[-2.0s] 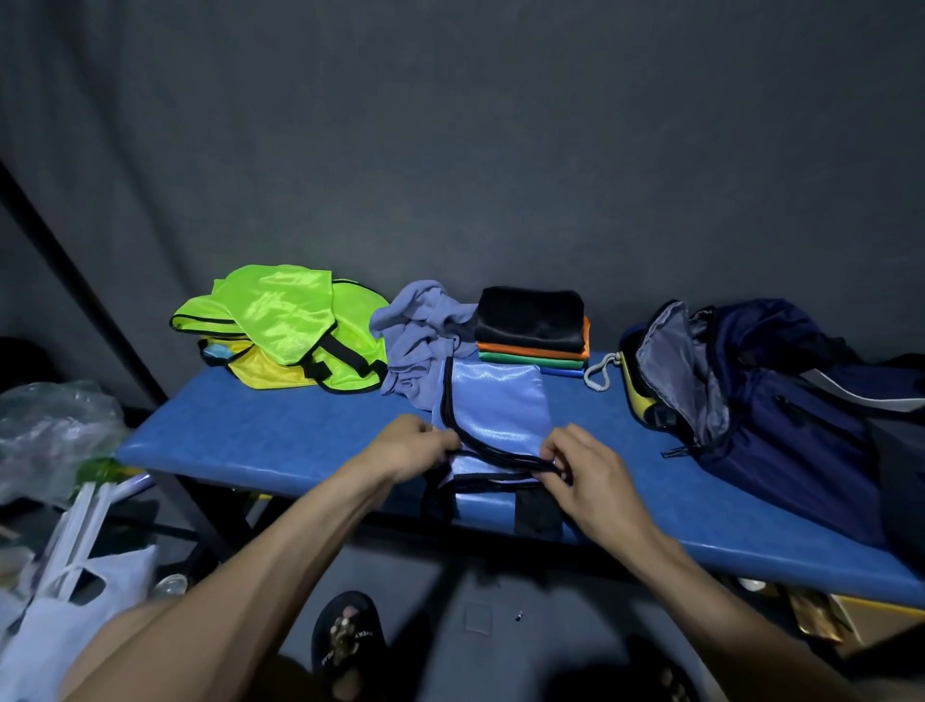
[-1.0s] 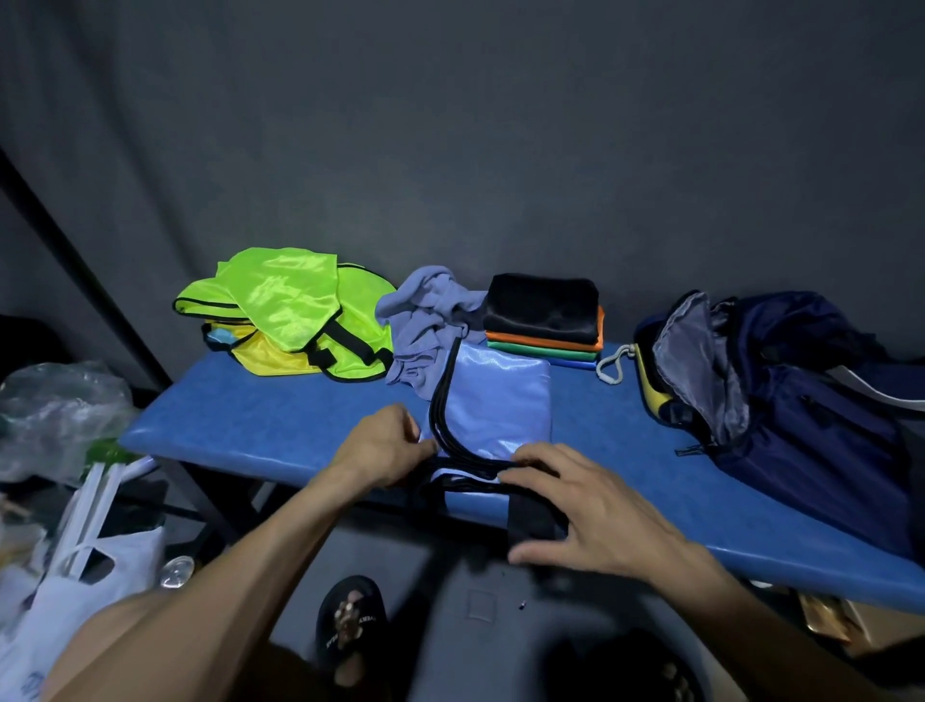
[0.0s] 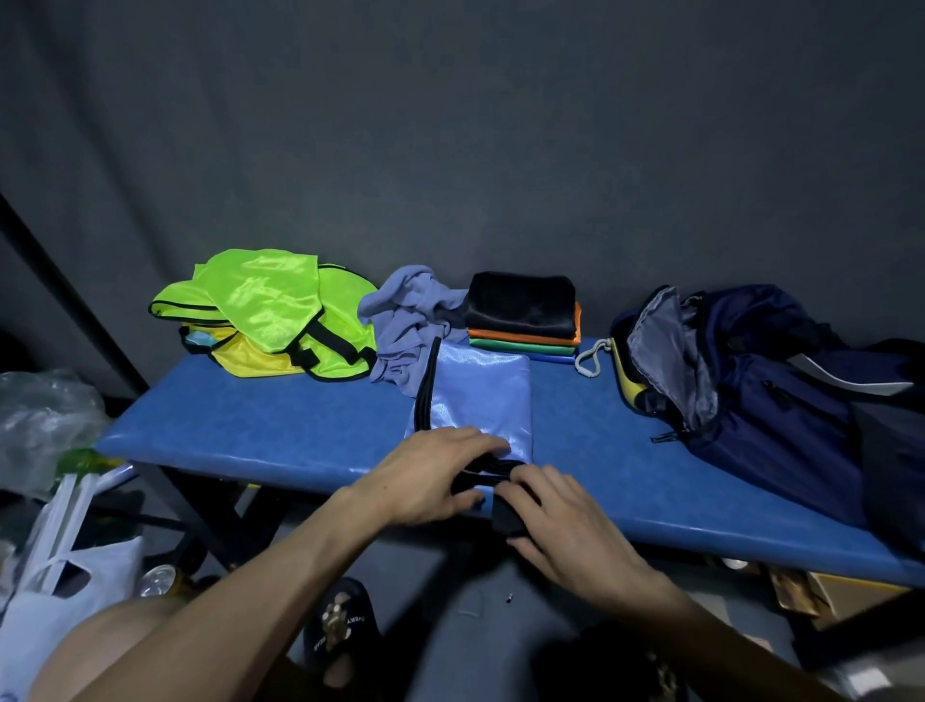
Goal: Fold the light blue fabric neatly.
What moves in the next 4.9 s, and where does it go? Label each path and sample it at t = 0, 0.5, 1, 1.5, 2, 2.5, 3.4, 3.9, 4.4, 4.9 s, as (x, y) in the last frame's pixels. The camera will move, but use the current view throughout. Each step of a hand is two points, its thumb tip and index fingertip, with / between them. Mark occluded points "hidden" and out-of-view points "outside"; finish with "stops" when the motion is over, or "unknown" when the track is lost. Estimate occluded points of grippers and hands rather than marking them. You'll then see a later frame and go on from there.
left hand: (485, 488)/(506, 440) (498, 479)/(487, 474) (501, 438)/(489, 448) (509, 443)/(489, 456) (440, 414)/(443, 416) (425, 494)/(404, 473) (434, 426)/(426, 422) (446, 433)/(431, 423) (439, 463)/(435, 422) (445, 417)/(408, 447)
right hand: (515, 552)/(501, 494) (513, 449)/(513, 451) (502, 436)/(518, 441) (509, 442)/(519, 437) (496, 477)/(515, 466) (502, 480)/(519, 472) (494, 481)/(471, 440) (523, 480)/(499, 449) (517, 458)/(507, 446) (527, 433)/(512, 436)

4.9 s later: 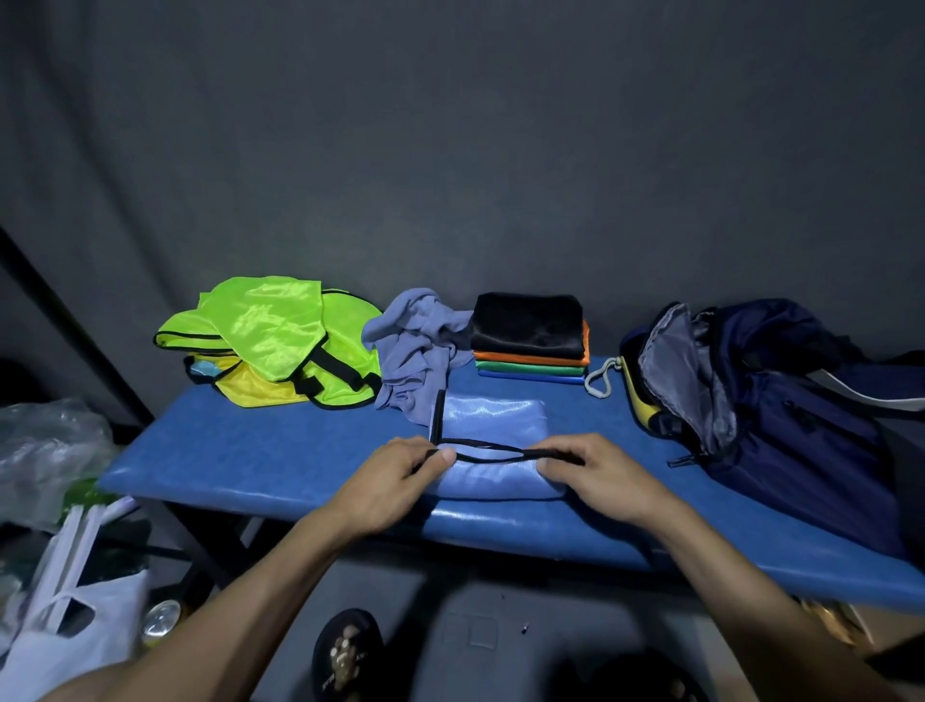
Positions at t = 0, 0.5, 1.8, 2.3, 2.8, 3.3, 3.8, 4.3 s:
light blue satin vest with black trim: (493, 450) (497, 452) (482, 435) (467, 447) (479, 459) (469, 456) (457, 456) (460, 456)
left hand: (452, 448)/(415, 478) (449, 414)/(419, 458) (447, 387)/(443, 398) (450, 395)/(448, 403) (427, 435)/(423, 440) (419, 424)/(420, 431) (416, 402)/(436, 387) (429, 406)/(425, 425)
right hand: (537, 462)/(522, 466) (528, 417)/(551, 441) (529, 398)/(527, 416) (459, 408)/(465, 411) (465, 423)/(472, 423) (467, 419)/(465, 414) (454, 425)/(439, 418) (459, 413)/(438, 411)

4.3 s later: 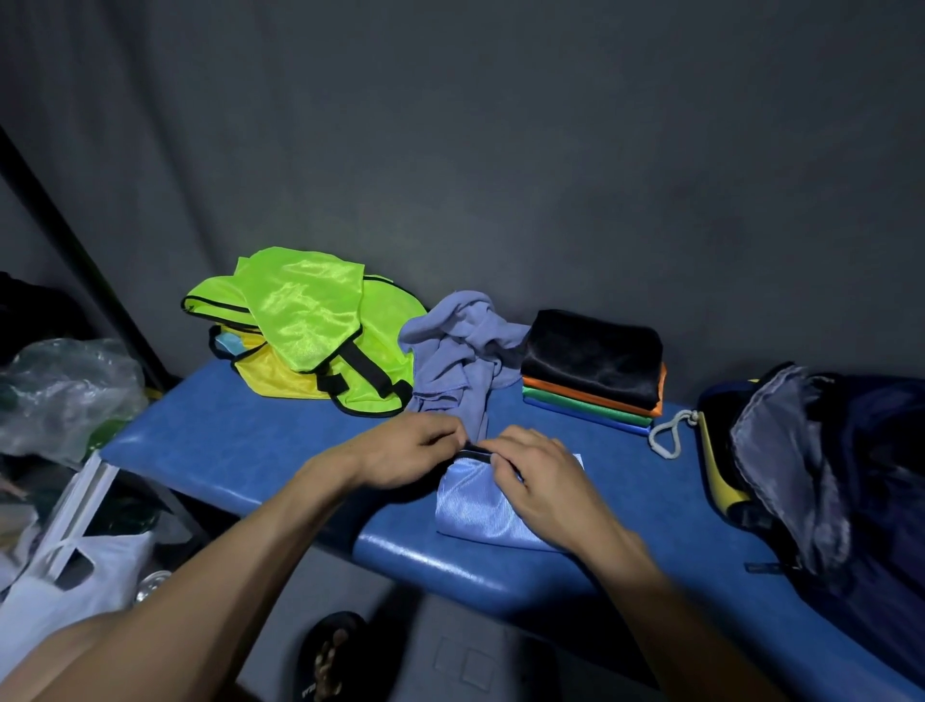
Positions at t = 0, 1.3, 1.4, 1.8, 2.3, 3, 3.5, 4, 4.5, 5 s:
light blue satin vest with black trim: (488, 505) (519, 494) (518, 492) (521, 483) (511, 479) (513, 484) (533, 490) (561, 477) stops
left hand: (462, 438)/(454, 460) (483, 442)/(466, 445) (483, 442)/(465, 443) (482, 445)/(464, 447) (473, 438)/(458, 447) (487, 430)/(491, 428) (517, 478)/(513, 433) (538, 435)/(520, 442) (634, 437)/(625, 434) (636, 407)/(614, 416)
right hand: (496, 455)/(471, 444) (568, 466)/(571, 473) (571, 456)/(573, 467) (570, 430)/(577, 449) (566, 431)/(575, 448) (564, 429)/(572, 449) (574, 439)/(580, 454) (585, 455)/(604, 441) (583, 455)/(611, 449) (587, 463)/(613, 440)

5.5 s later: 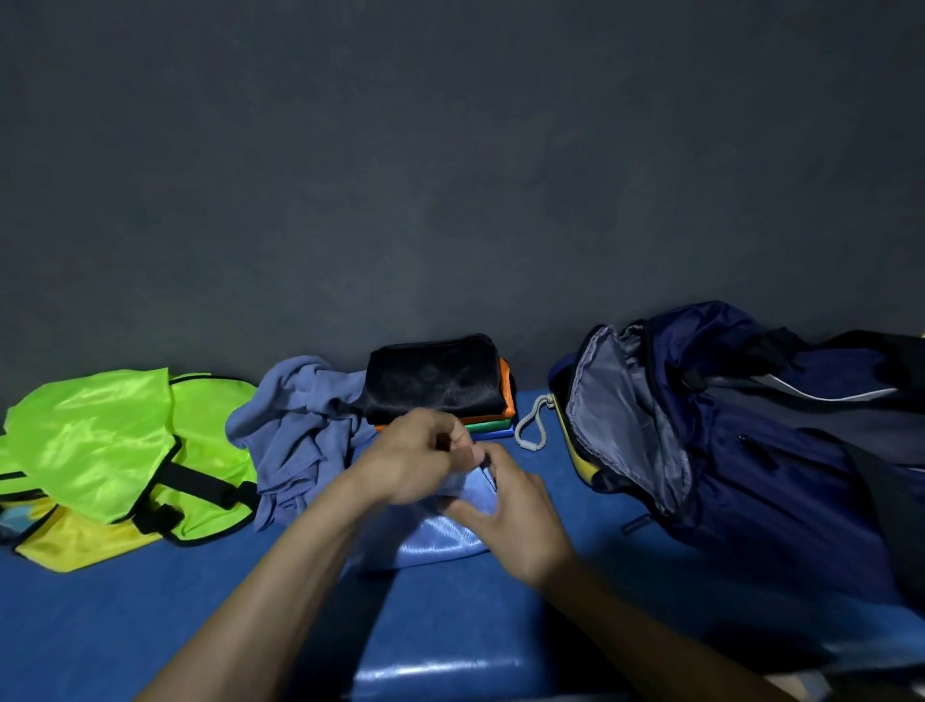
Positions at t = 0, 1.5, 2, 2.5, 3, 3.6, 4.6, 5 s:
light blue satin vest with black trim: (429, 525) (431, 501) (436, 484) stops
left hand: (484, 447)/(463, 461) (393, 461)/(381, 475) (403, 435)/(389, 461) (378, 427)/(378, 455) (386, 447)/(368, 470) (389, 455)/(379, 482) (391, 457)/(380, 478) (391, 446)/(370, 474)
right hand: (438, 502)/(461, 458) (489, 426)/(493, 454) (500, 419)/(509, 437) (508, 417)/(516, 439) stops

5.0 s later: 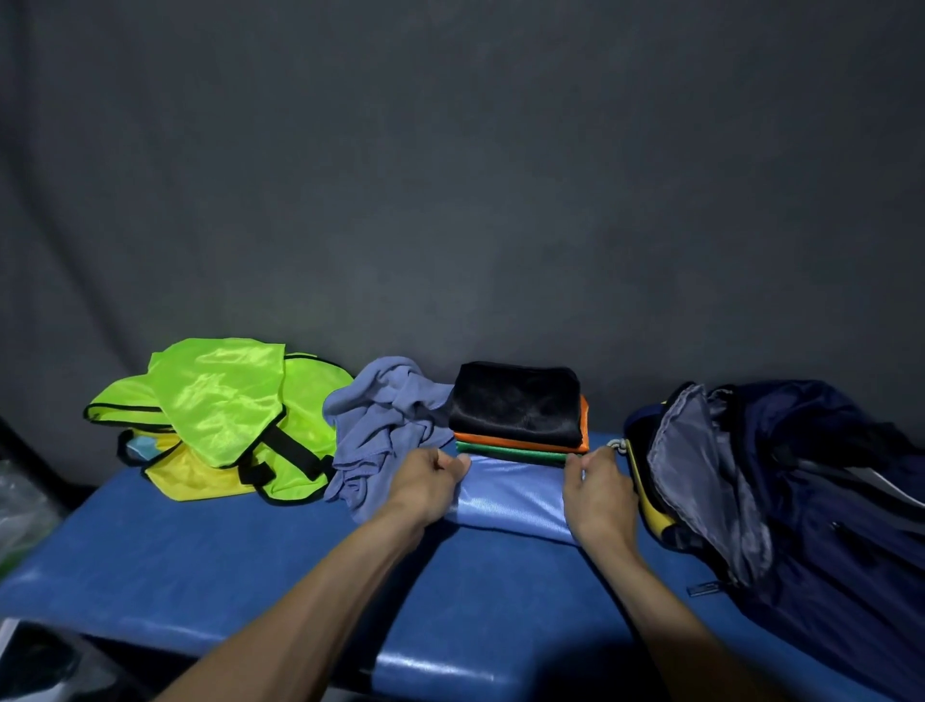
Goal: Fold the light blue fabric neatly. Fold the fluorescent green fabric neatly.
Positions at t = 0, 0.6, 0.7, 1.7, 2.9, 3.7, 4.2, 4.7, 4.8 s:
light blue satin vest with black trim: (510, 498) (525, 497) (527, 499) (488, 564) stops
fluorescent green vest with black trim: (236, 410) (236, 410) (236, 410) (231, 405) (380, 588) (392, 591) (329, 565) (259, 537) (264, 537)
left hand: (466, 455)/(447, 476) (489, 484)/(491, 465) (503, 496)/(492, 462) (242, 456)/(211, 455) (140, 303)/(136, 282) (398, 619)/(373, 596) unknown
right hand: (576, 454)/(587, 474) (573, 454)/(585, 473) (570, 457)/(583, 471) (425, 506)/(434, 478) (519, 443)/(492, 442) (501, 404)/(474, 402) unknown

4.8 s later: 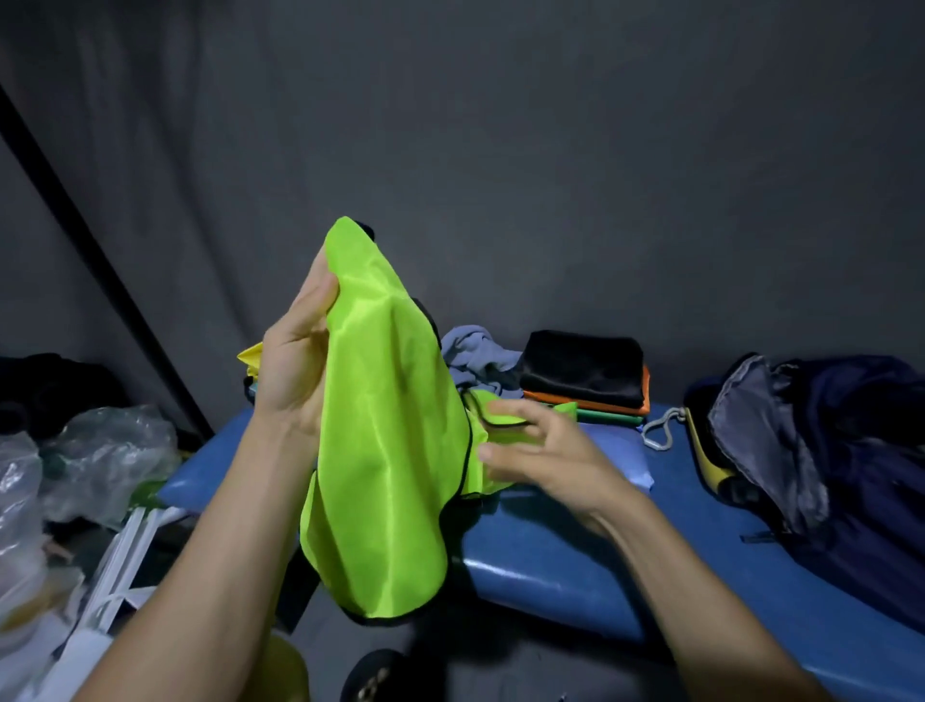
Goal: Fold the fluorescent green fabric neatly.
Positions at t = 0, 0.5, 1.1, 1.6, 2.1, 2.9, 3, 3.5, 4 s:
fluorescent green vest with black trim: (397, 430) (411, 444) (443, 463) (439, 464) (462, 490) (433, 407) (428, 372) (453, 341) (325, 348)
left hand: (347, 281)/(361, 241) (329, 339)/(338, 321) (481, 388)/(478, 376) (482, 379)/(488, 376) (543, 432)/(540, 416) (542, 175)/(539, 176) (558, 7)/(545, 24) outside outside
right hand: (475, 458)/(485, 410) (508, 398)/(517, 368) (522, 377)/(536, 337) (558, 384)/(567, 385) (536, 371)/(548, 383) (544, 215)/(544, 261) (512, 73)/(550, 147) outside (350, 185)/(442, 229)

